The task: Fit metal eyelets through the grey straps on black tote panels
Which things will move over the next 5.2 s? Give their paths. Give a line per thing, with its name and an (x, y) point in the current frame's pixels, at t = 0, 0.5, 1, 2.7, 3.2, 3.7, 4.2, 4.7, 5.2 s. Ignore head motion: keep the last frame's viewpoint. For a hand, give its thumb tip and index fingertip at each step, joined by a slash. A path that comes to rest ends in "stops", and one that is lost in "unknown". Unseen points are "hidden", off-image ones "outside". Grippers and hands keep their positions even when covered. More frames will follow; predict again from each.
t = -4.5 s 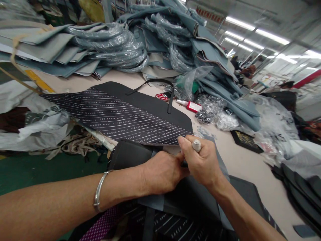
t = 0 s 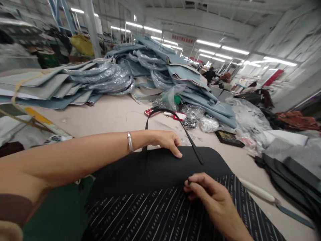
black tote panel with striped lining: (168, 191) (173, 199) (169, 201) (173, 181) (173, 180) (173, 178) (177, 183) stops
small dark metal fastener: (187, 183) (187, 194) (182, 195) hidden hidden hidden hidden hidden hidden
small silver eyelet washer: hidden hidden hidden hidden hidden (189, 151) (177, 159) stops
left hand: (182, 159)/(178, 156) (176, 173)/(178, 173) (173, 178)/(180, 178) (197, 208)/(193, 206) unknown
right hand: (192, 183)/(187, 183) (190, 197)/(188, 198) (185, 195)/(182, 199) (207, 148)/(204, 151) (197, 146)/(194, 147) (191, 148)/(190, 155) (181, 158)/(177, 158) (180, 161)/(175, 160) (180, 159)/(176, 161)

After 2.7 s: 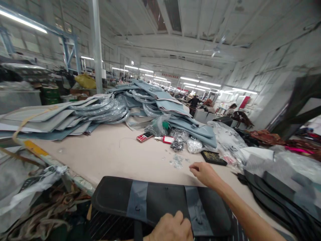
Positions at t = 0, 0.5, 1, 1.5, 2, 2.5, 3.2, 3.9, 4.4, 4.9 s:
black tote panel with striped lining: (163, 208) (161, 203) (158, 197) (165, 206) (163, 205) (163, 206) (163, 206) (163, 207) (164, 206) (161, 203)
white-handled hand tool: (239, 206) (239, 206) (239, 206) (239, 206) (239, 206) (239, 206) (239, 206) (239, 206) (239, 206) (246, 190)
small silver eyelet washer: hidden hidden (176, 172) (166, 182) stops
right hand: (192, 169)/(190, 172) (185, 167)/(183, 169) (176, 169)/(177, 177) (169, 181)/(166, 181) (168, 183)/(164, 184) (168, 182)/(165, 184) (167, 179)/(171, 186) (167, 180)/(171, 187) (194, 175)/(195, 174) (239, 186)/(240, 183)

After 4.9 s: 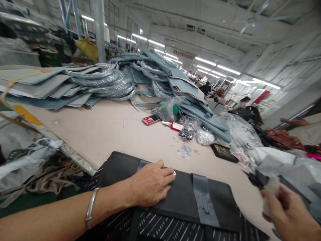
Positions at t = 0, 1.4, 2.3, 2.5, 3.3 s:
white-handled hand tool: (271, 197) (190, 164) (170, 155) (164, 154) (193, 155)
left hand: (170, 188)/(171, 183) (170, 188)/(172, 184) (170, 189)/(171, 181) (170, 187)/(171, 180) (168, 188)/(164, 185)
right hand: (261, 191)/(260, 187) (203, 149)/(198, 152) (162, 142)/(160, 151) (154, 141)/(153, 150) (193, 140)/(191, 145)

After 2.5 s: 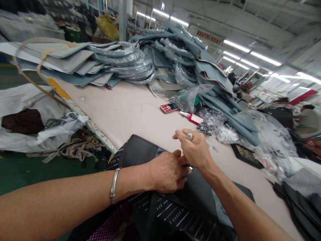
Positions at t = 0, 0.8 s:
white-handled hand tool: (190, 146) (249, 156)
left hand: (187, 179)/(188, 172) (185, 180)/(180, 176)
right hand: (177, 130)/(175, 140) (232, 136)/(226, 141)

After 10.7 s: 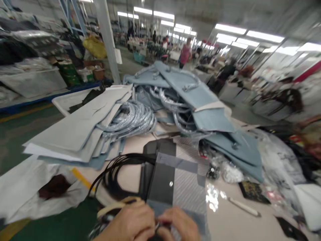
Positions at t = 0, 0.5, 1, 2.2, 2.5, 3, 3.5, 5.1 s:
black tote panel with grey straps: (178, 191) (178, 191) (178, 191) (178, 191) (166, 204) (214, 223) outside (242, 235)
strip of beige tape: hidden hidden hidden (137, 217) (132, 234) outside outside hidden
left hand: (153, 228)/(150, 238) (153, 164)/(156, 169) (152, 238)/outside (134, 226)/(141, 219) (130, 236)/(132, 240) outside outside (161, 239)/outside
right hand: (162, 222)/(157, 222) (154, 163)/(154, 166) (164, 239)/outside (173, 183)/(179, 183) (143, 210)/(144, 202) outside/(248, 236) outside (180, 204)/(180, 206)

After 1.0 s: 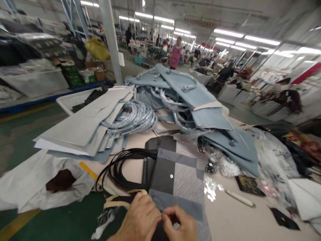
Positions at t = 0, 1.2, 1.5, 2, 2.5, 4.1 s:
black tote panel with grey straps: (177, 187) (177, 187) (172, 190) (212, 201) outside (234, 213)
strip of beige tape: hidden (142, 200) (138, 213) (144, 219) (172, 228) hidden
left hand: (156, 213)/(156, 221) (139, 207)/(145, 202) (136, 214)/(138, 218) (142, 219)/(139, 231) (169, 227)/(162, 237) (164, 215)/(161, 226)
right hand: (166, 217)/(163, 222) (174, 173)/(179, 174) (147, 196)/(147, 189) (245, 226)/(239, 214) outside (180, 190)/(180, 193)

